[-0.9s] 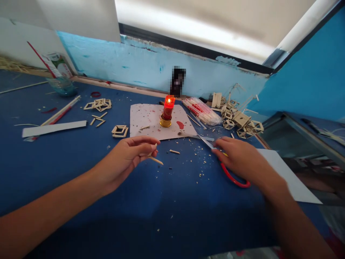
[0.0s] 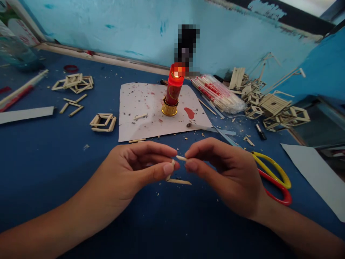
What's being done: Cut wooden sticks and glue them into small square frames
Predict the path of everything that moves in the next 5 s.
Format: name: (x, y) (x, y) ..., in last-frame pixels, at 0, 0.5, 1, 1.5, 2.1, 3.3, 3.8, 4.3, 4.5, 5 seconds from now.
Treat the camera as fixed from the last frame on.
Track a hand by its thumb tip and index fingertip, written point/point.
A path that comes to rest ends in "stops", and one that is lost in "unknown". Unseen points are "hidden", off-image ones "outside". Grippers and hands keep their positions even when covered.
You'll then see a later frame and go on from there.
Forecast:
L-shaped wooden stick piece: (170, 177) (170, 179) (171, 179) (171, 180) (171, 180) (154, 131) (158, 130) (158, 133) (158, 133) (157, 137)
short wooden stick: (182, 158) (180, 165) (184, 163) (182, 162) (186, 163) (165, 119) (168, 119) (168, 122) (168, 123) (169, 126)
translucent glue stick with blackened tip: (211, 129) (211, 129) (211, 129) (211, 129) (211, 129) (203, 129) (210, 123) (219, 118) (223, 116) (220, 84)
left hand: (182, 163)/(177, 154) (181, 167)/(179, 161) (180, 166)/(177, 158) (179, 165)/(175, 157) (178, 165)/(175, 159) (160, 124)/(156, 119) (164, 121)/(161, 117) (166, 124)/(163, 120) (166, 124)/(163, 121) (165, 126)/(163, 124)
right hand: (184, 162)/(184, 163) (182, 168)/(182, 169) (188, 156)/(182, 155) (188, 163)/(187, 166) (193, 158)/(188, 161) (192, 126)/(190, 126) (198, 120)/(194, 120) (209, 103)/(214, 100) (226, 89)/(230, 87) (215, 64)/(211, 54)

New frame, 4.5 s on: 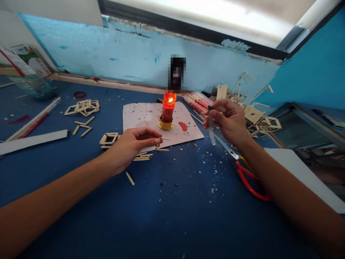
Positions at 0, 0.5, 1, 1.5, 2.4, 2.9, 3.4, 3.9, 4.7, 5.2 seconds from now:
L-shaped wooden stick piece: (158, 147) (157, 150) (160, 174) (161, 173) (158, 165) (157, 163) (153, 157) (153, 156) (163, 174) (165, 174)
short wooden stick: (166, 140) (167, 142) (171, 164) (167, 164) stops
translucent glue stick with blackened tip: (211, 128) (205, 103) (199, 82) (204, 81) (202, 75) (205, 69) (205, 70) (207, 68) (191, 157) (189, 160)
left hand: (165, 140)/(162, 137) (164, 142)/(162, 139) (169, 165)/(171, 169) (167, 163)/(174, 161) (167, 151)/(167, 155) (166, 152)/(164, 152) (162, 146)/(160, 145) (160, 143)/(158, 142) (171, 157)/(165, 156) (177, 145)/(173, 146)
right hand: (208, 111)/(212, 108) (196, 96)/(193, 89) (179, 91)/(177, 93) (185, 92)/(182, 95) (184, 86)/(183, 97) (184, 85)/(180, 95) (186, 84)/(182, 96) (185, 82)/(181, 90) (179, 162)/(178, 158) (178, 166)/(177, 161)

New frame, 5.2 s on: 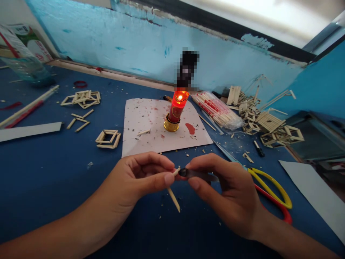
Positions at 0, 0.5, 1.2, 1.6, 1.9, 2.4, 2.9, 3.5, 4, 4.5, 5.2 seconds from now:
L-shaped wooden stick piece: (171, 191) (171, 193) (170, 186) (169, 187) (169, 187) (169, 184) (176, 110) (173, 107) (170, 107) (151, 162) (149, 174)
translucent glue stick with blackened tip: (204, 176) (205, 174) (205, 171) (203, 171) (203, 171) (205, 169) (228, 98) (232, 82) (229, 85) (210, 137) (210, 137)
left hand: (189, 155)/(182, 154) (181, 172)/(174, 169) (182, 172)/(172, 169) (180, 172)/(172, 168) (180, 171)/(172, 167) (179, 168)/(171, 165) (185, 104)/(175, 101) (180, 103)/(171, 98) (178, 96)/(169, 95) (163, 150)/(154, 149) (166, 160)/(160, 159)
right hand: (187, 180)/(187, 175) (190, 177)/(188, 172) (194, 169)/(191, 167) (195, 172)/(189, 170) (193, 170)/(188, 168) (198, 164)/(192, 169) (208, 95)/(202, 97) (194, 86)/(194, 104) (211, 81)/(203, 81) (189, 144)/(185, 148) (183, 177)/(181, 182)

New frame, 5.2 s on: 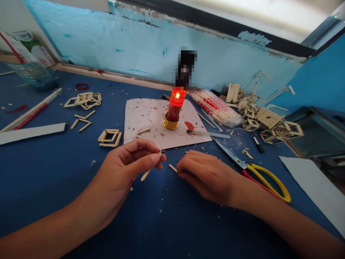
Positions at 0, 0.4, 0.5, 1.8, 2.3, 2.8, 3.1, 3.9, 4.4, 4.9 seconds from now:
L-shaped wooden stick piece: (149, 169) (158, 170) (158, 171) (156, 179) (158, 183) (156, 184) (157, 187) (165, 191) (168, 186) (169, 182)
short wooden stick: (174, 168) (173, 171) (173, 172) (179, 164) (178, 168) (180, 165) (179, 171) (182, 171) (182, 168) (181, 167)
left hand: (165, 155)/(159, 154) (167, 158)/(159, 154) (167, 159)/(158, 154) (173, 163)/(169, 163) (178, 167)/(171, 167) (176, 168)/(170, 167) (178, 172)/(170, 171) (180, 176)/(169, 172) (178, 175)/(167, 169) (177, 174)/(165, 168)
right hand: (182, 173)/(181, 178) (176, 172)/(177, 177) (176, 174)/(177, 178) (179, 161)/(176, 163) (179, 164)/(173, 170) (179, 161)/(176, 167) (179, 165)/(176, 171) (181, 166)/(179, 173) (186, 161)/(179, 164) (185, 163)/(179, 162)

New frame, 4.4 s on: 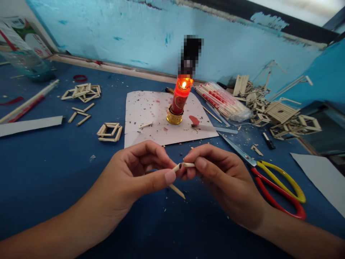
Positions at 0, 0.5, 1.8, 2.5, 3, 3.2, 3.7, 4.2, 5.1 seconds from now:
L-shaped wooden stick piece: (173, 185) (174, 181) (175, 178) (176, 182) (180, 177) (179, 177) (177, 179) (170, 185) (170, 189)
short wooden stick: (189, 165) (188, 164) (184, 167) (186, 171) (184, 177) (183, 175) (181, 178) (184, 178) (186, 183)
left hand: (184, 173)/(172, 165) (183, 171)/(169, 164) (183, 171)/(179, 166) (184, 176)/(180, 168) (183, 182)/(176, 177) (179, 183)/(177, 177) (179, 183)/(177, 184) (177, 178)/(174, 174) (185, 182)/(184, 179)
right hand: (194, 157)/(186, 161) (192, 159)/(186, 158) (180, 172)/(184, 171) (180, 174)/(184, 162) (177, 182)/(178, 175) (178, 178)/(177, 175) (177, 180)/(174, 177) (175, 176)/(176, 173) (175, 180)/(179, 179)

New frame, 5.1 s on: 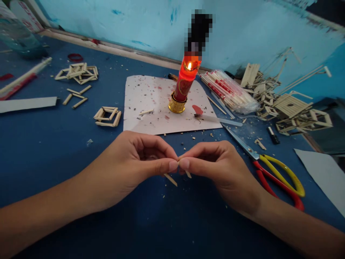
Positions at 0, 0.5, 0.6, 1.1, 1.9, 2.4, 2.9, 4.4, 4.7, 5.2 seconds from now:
L-shaped wooden stick piece: (169, 176) (166, 179) (166, 181) (168, 179) (167, 181) (166, 181) (169, 176) (168, 181) (168, 176) (164, 157)
short wooden stick: (186, 170) (184, 176) (184, 178) (187, 176) (185, 175) (186, 170) (186, 167) (186, 177) (182, 170) (179, 164)
left hand: (185, 169)/(184, 166) (178, 174)/(179, 171) (178, 177)/(177, 172) (184, 174)/(183, 170) (182, 177)/(179, 172) (178, 181)/(178, 175) (182, 169)/(178, 167) (183, 170)/(186, 178) (174, 162)/(176, 169) (175, 164)/(179, 155)
right hand: (175, 167)/(178, 167) (174, 174)/(176, 170) (172, 175)/(175, 173) (179, 170)/(178, 167) (179, 169)/(179, 166) (181, 158)/(182, 159) (181, 160)/(181, 160) (177, 169)/(180, 167) (175, 168)/(178, 161) (178, 161)/(178, 156)

